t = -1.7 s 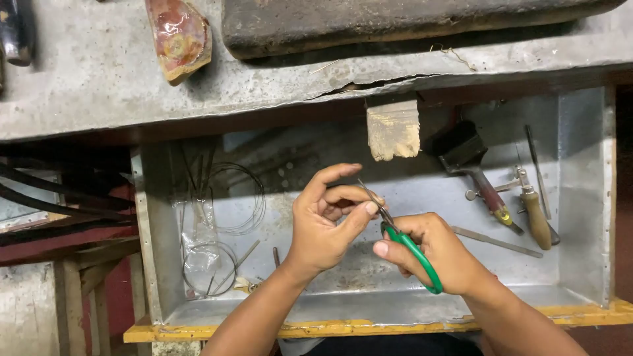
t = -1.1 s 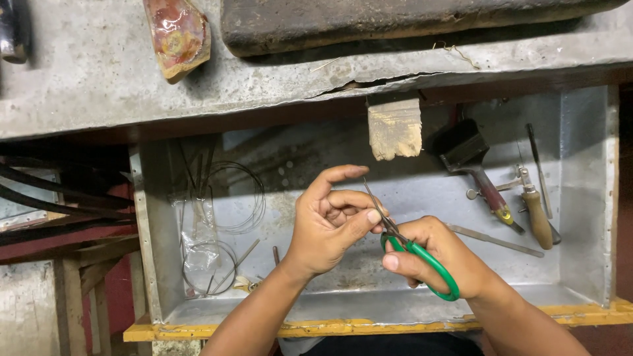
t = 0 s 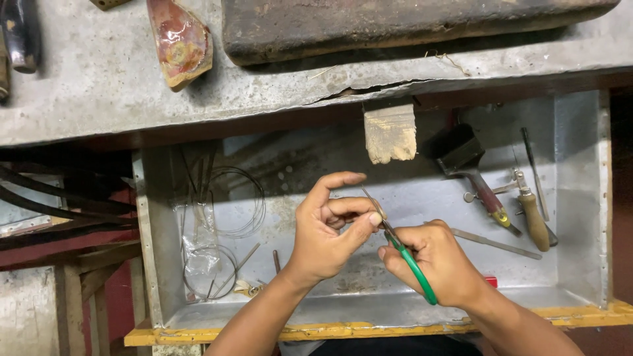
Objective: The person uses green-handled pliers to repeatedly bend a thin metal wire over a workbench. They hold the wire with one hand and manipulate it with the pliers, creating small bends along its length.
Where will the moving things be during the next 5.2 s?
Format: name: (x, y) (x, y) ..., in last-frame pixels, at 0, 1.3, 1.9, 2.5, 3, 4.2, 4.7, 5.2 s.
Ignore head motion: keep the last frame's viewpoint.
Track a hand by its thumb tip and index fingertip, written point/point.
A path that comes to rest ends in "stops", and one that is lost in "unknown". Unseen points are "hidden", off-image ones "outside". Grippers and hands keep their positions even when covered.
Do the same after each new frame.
green-handled pliers: (408, 260) (408, 253) (410, 253) (409, 257) (409, 245) (407, 261) stops
short thin metal wire: (373, 203) (369, 199) (371, 200) (372, 202) (359, 191) (365, 203) (367, 209) (370, 209)
left hand: (379, 217)/(363, 180) (375, 211)/(357, 178) (376, 213)/(359, 178) (377, 214)/(361, 181) (361, 201)/(353, 170) (368, 209)/(357, 172) (370, 221)/(358, 183) (372, 225)/(360, 187)
right hand: (382, 251)/(419, 263) (373, 252)/(408, 265) (373, 252)/(416, 261) (379, 248)/(421, 261) (380, 240)/(399, 258) (371, 263)/(400, 273) (372, 269)/(403, 275) (375, 268)/(405, 276)

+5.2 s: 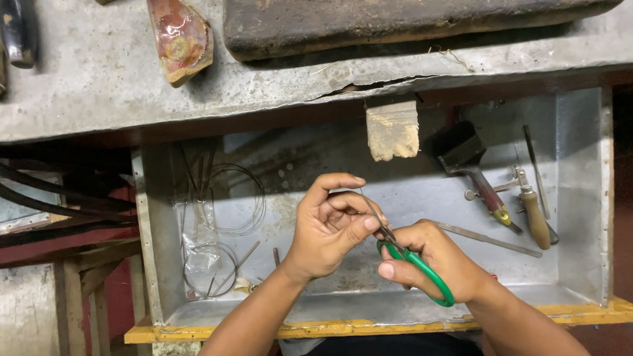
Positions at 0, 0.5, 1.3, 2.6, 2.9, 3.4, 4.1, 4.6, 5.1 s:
green-handled pliers: (413, 261) (410, 260) (414, 264) (408, 246) (439, 214) (459, 202) (450, 206) (444, 218) (441, 223)
short thin metal wire: (372, 207) (372, 206) (373, 211) (383, 199) hidden hidden hidden (385, 203) (390, 214)
left hand: (374, 223)/(362, 185) (376, 219)/(359, 186) (376, 226)/(359, 189) (365, 194)/(352, 181) (345, 175)/(349, 174) (366, 264)/(364, 272) (379, 247)/(384, 253) (383, 200)/(391, 198) (393, 218)/(391, 210)
right hand: (377, 266)/(406, 275) (372, 256)/(418, 264) (376, 262)/(416, 269) (378, 241)/(398, 260) (406, 205)/(421, 231) (425, 188)/(443, 221) (417, 191)/(430, 222) (410, 211)/(424, 231) (397, 222)/(411, 214)

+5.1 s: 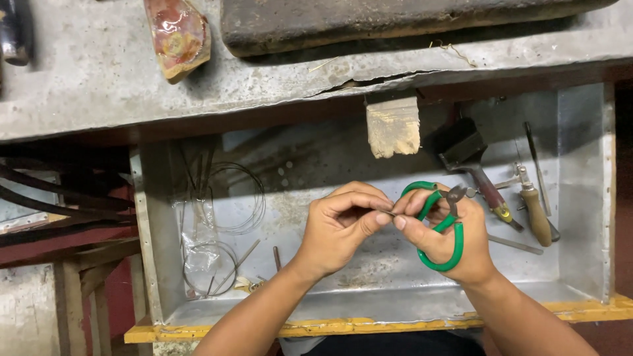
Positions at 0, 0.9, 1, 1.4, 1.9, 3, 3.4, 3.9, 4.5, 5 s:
green-handled pliers: (440, 222) (406, 259) (407, 260) (410, 262) (412, 261) (415, 266) (413, 263) stops
short thin metal wire: (389, 213) (368, 209) (368, 209) (369, 210) (369, 209) stops
left hand: (392, 216)/(390, 208) (371, 216)/(376, 221) (372, 217)/(375, 222) (373, 219)/(376, 224) (372, 224)/(349, 159) (375, 226)/(366, 186) (375, 224)/(365, 186) stops
right hand: (396, 221)/(410, 213) (377, 264)/(387, 272) (375, 265)/(388, 273) (378, 267)/(393, 276) (377, 266)/(397, 280) (379, 266)/(411, 275) (377, 260)/(413, 270) (378, 258)/(423, 263) (376, 257)/(421, 262) (383, 251)/(421, 263)

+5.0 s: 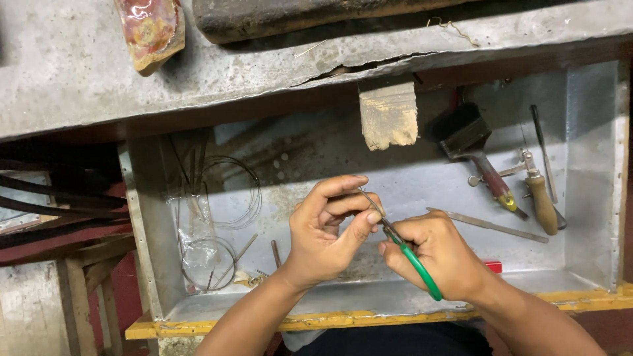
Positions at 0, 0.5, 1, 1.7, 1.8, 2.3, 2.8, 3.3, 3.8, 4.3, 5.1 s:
green-handled pliers: (410, 256) (413, 252) (410, 238) (411, 243) (412, 244) (412, 245) (410, 248) (410, 234) (419, 223) (444, 200) (433, 207)
short thin metal wire: (371, 201) (367, 194) (365, 190) (368, 190) (368, 191) (367, 190) (368, 192) (357, 178) hidden hidden hidden
left hand: (375, 217)/(362, 183) (373, 211)/(357, 176) (371, 198)/(354, 166) (370, 201)/(356, 164) (370, 201)/(358, 163) (371, 202)/(357, 166) (374, 202)/(357, 169) (359, 184)/(346, 159) (348, 173)/(348, 166) (358, 209)/(356, 202) (352, 181)/(350, 178)
right hand: (382, 245)/(422, 258) (376, 253)/(405, 265) (373, 239)/(392, 257) (376, 243)/(397, 258) (378, 242)/(399, 257) (378, 239)/(404, 258) (380, 241)/(408, 260) (385, 230)/(402, 247) (390, 220)/(403, 237) (410, 188)/(423, 214) (405, 196)/(415, 217)

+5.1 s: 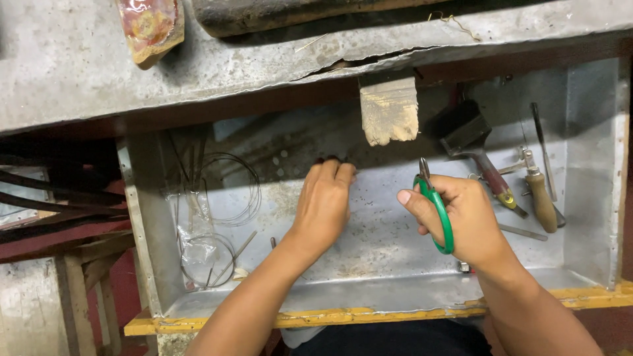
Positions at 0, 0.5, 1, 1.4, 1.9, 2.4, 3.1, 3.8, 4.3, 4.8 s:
green-handled pliers: (432, 205) (431, 207) (439, 211) (442, 215) (409, 248) (409, 248) (413, 253) (408, 249) (414, 254) (416, 252)
short thin metal wire: hidden hidden (384, 194) (386, 203) (362, 192) (366, 193) (368, 196) stops
left hand: (352, 179)/(349, 176) (347, 172)/(348, 170) (382, 192)/(380, 186) (392, 207)/(390, 200) (369, 201)/(366, 187) (367, 204)/(359, 169) (373, 214)/(362, 172) (374, 206)/(362, 171) (375, 214)/(364, 175) (374, 216)/(360, 178)
right hand: (405, 193)/(414, 215) (402, 196)/(411, 217) (393, 206)/(406, 193) (395, 213)/(408, 208) (372, 252)/(389, 262) (373, 252)/(390, 264) (374, 254)/(403, 266) (375, 239)/(424, 248) (374, 256)/(415, 259) (375, 252)/(410, 263)

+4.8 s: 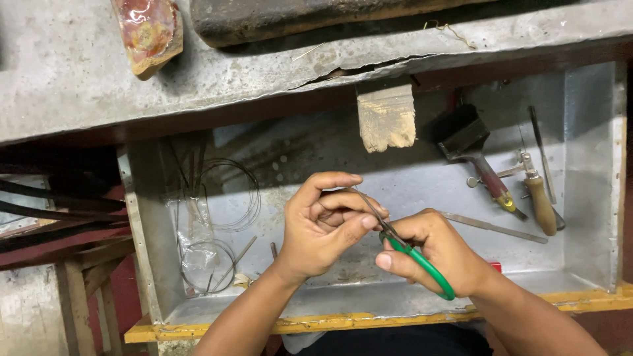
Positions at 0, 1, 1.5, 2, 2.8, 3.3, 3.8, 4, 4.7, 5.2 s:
green-handled pliers: (415, 257) (411, 258) (408, 257) (405, 247) (402, 229) (408, 238) (409, 241) (407, 243) (402, 238) (405, 238)
short thin metal wire: (368, 203) (368, 206) (367, 201) (363, 194) (358, 181) (360, 187) stops
left hand: (373, 222)/(358, 183) (372, 219)/(356, 190) (375, 214)/(357, 185) (369, 208)/(354, 174) (360, 187)/(346, 164) (367, 198)/(348, 165) (368, 203)/(353, 169) (366, 203)/(354, 170) (361, 194)/(345, 166) (365, 194)/(347, 168)
right hand: (374, 258)/(409, 267) (372, 253)/(421, 256) (377, 245)/(421, 257) (377, 245)/(402, 262) (372, 226)/(392, 244) (370, 242)/(393, 256) (376, 239)/(402, 255) (373, 238)/(404, 254) (375, 236)/(397, 251) (373, 234)/(396, 250)

